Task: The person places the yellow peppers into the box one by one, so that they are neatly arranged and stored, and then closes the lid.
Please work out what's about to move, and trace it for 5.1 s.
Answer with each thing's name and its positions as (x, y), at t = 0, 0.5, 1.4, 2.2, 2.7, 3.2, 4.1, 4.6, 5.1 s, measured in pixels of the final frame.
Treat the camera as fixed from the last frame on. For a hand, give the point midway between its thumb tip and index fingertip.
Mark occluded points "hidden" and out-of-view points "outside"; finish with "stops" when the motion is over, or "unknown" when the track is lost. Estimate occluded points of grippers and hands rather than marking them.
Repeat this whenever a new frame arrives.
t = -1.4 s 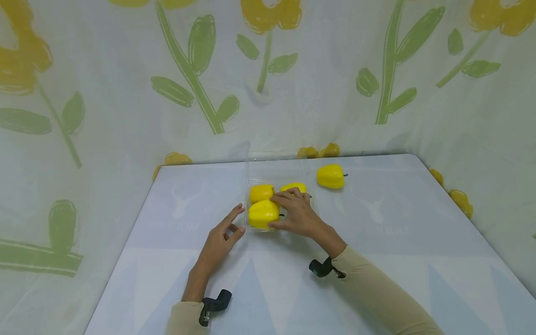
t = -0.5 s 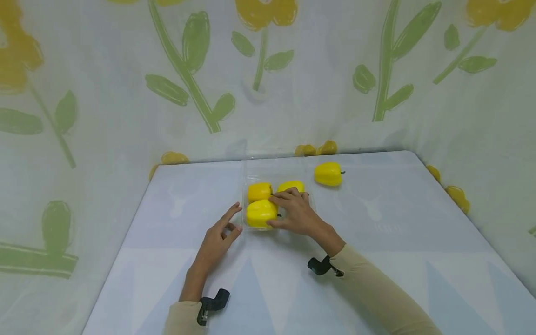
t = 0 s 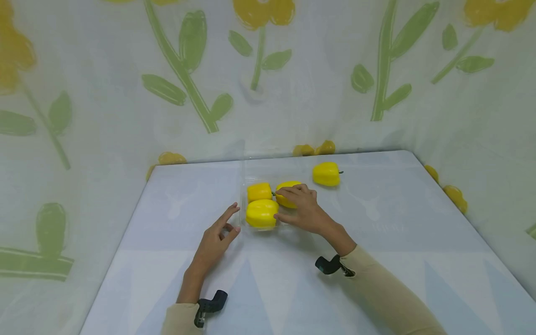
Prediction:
yellow bell pepper: (327, 174) (327, 174) (327, 174) (327, 174) (326, 173) (326, 174) (330, 174) (333, 178) (334, 183)
right hand: (274, 206) (296, 192) (328, 176) (335, 172) (332, 171) (331, 172) (335, 173) (338, 178) (339, 183)

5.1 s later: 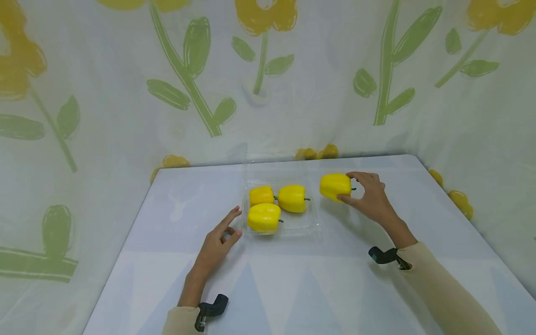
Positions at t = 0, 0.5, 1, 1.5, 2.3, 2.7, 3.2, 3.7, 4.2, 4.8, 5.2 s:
yellow bell pepper: (336, 187) (331, 191) (321, 197) (311, 203) (300, 209) (298, 211) (297, 212) stops
right hand: (342, 187) (337, 192) (326, 198) (315, 204) (305, 210) (303, 212) (302, 212) (301, 214) (301, 215) (302, 213) (315, 194)

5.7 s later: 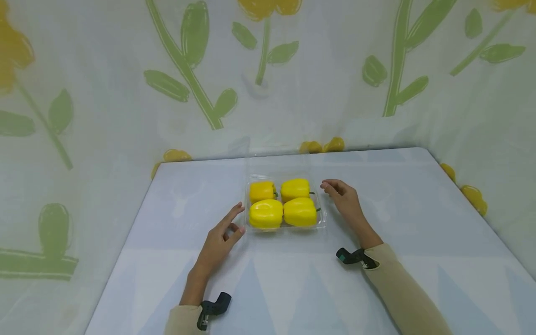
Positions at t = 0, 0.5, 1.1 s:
right hand: (321, 183) (318, 176) (314, 170)

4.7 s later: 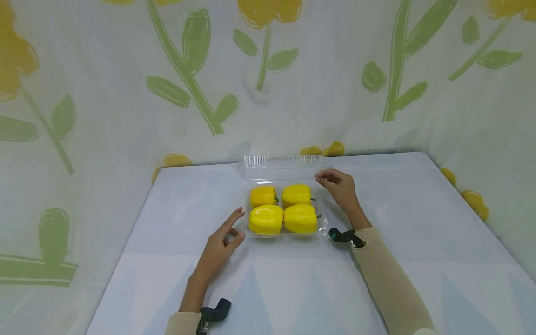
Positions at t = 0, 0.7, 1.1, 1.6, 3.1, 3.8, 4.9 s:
right hand: (316, 177) (319, 185) (318, 187) (320, 190) (327, 220) (323, 233) (324, 217)

